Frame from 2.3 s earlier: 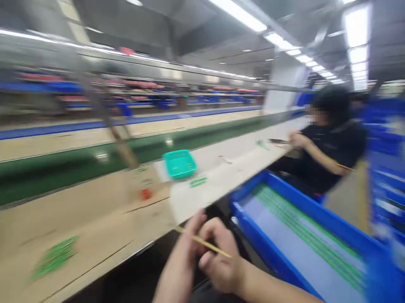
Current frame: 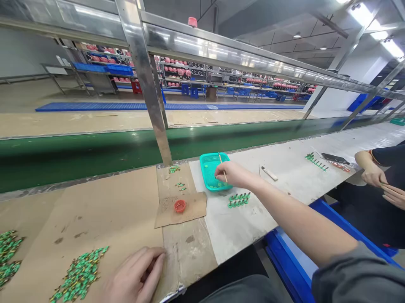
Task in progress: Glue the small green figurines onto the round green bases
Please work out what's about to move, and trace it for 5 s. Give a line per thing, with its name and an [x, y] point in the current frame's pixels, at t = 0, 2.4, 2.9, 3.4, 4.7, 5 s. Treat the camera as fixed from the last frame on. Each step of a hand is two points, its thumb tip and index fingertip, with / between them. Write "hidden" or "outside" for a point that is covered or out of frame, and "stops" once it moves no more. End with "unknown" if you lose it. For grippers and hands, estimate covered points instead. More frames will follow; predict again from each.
thin wooden glue brush: [223, 167] [219, 172] [225, 163] [232, 210] [243, 234] [239, 219]
round green base: hidden hidden hidden [211, 228] [201, 239] [200, 238]
right hand: [211, 185]/[213, 181] [214, 184]/[215, 179] [217, 176]/[218, 175] [224, 220]/[217, 224] [241, 234]/[225, 227] [225, 219]/[217, 215]

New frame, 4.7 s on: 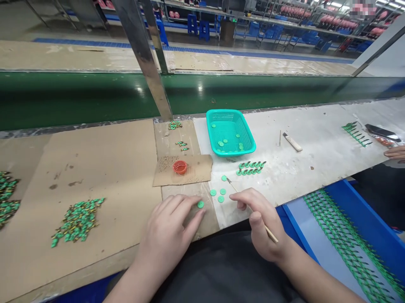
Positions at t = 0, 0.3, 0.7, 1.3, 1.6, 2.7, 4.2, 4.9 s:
thin wooden glue brush: [253, 211] [250, 193] [198, 153] [191, 160] [192, 160] [218, 212] hidden [199, 154]
left hand: [200, 209]/[199, 204] [196, 220]/[202, 211] [192, 221]/[198, 211] [194, 223]/[200, 212] [193, 223]/[200, 211] [195, 234]/[202, 214] [194, 228]/[202, 213] [195, 221]/[199, 212]
right hand: [251, 212]/[230, 199] [231, 189]/[221, 184] [179, 160]/[181, 166] [175, 163]/[176, 172] [175, 164]/[178, 173] [206, 209]/[205, 213] unknown

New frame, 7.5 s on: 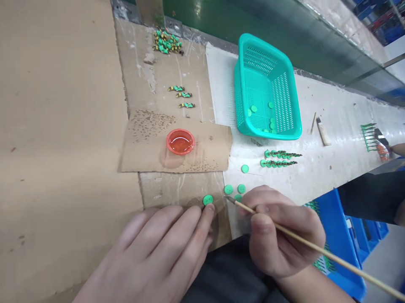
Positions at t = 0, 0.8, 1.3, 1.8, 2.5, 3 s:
thin wooden glue brush: [313, 247] [220, 204] [256, 229] [269, 251] outside [258, 262]
round green base: [208, 200] [207, 217] [207, 217] [207, 217] hidden hidden
right hand: [259, 218]/[258, 214] [221, 207]/[214, 220] [231, 244]/[226, 238] [247, 266]/[240, 251] unknown

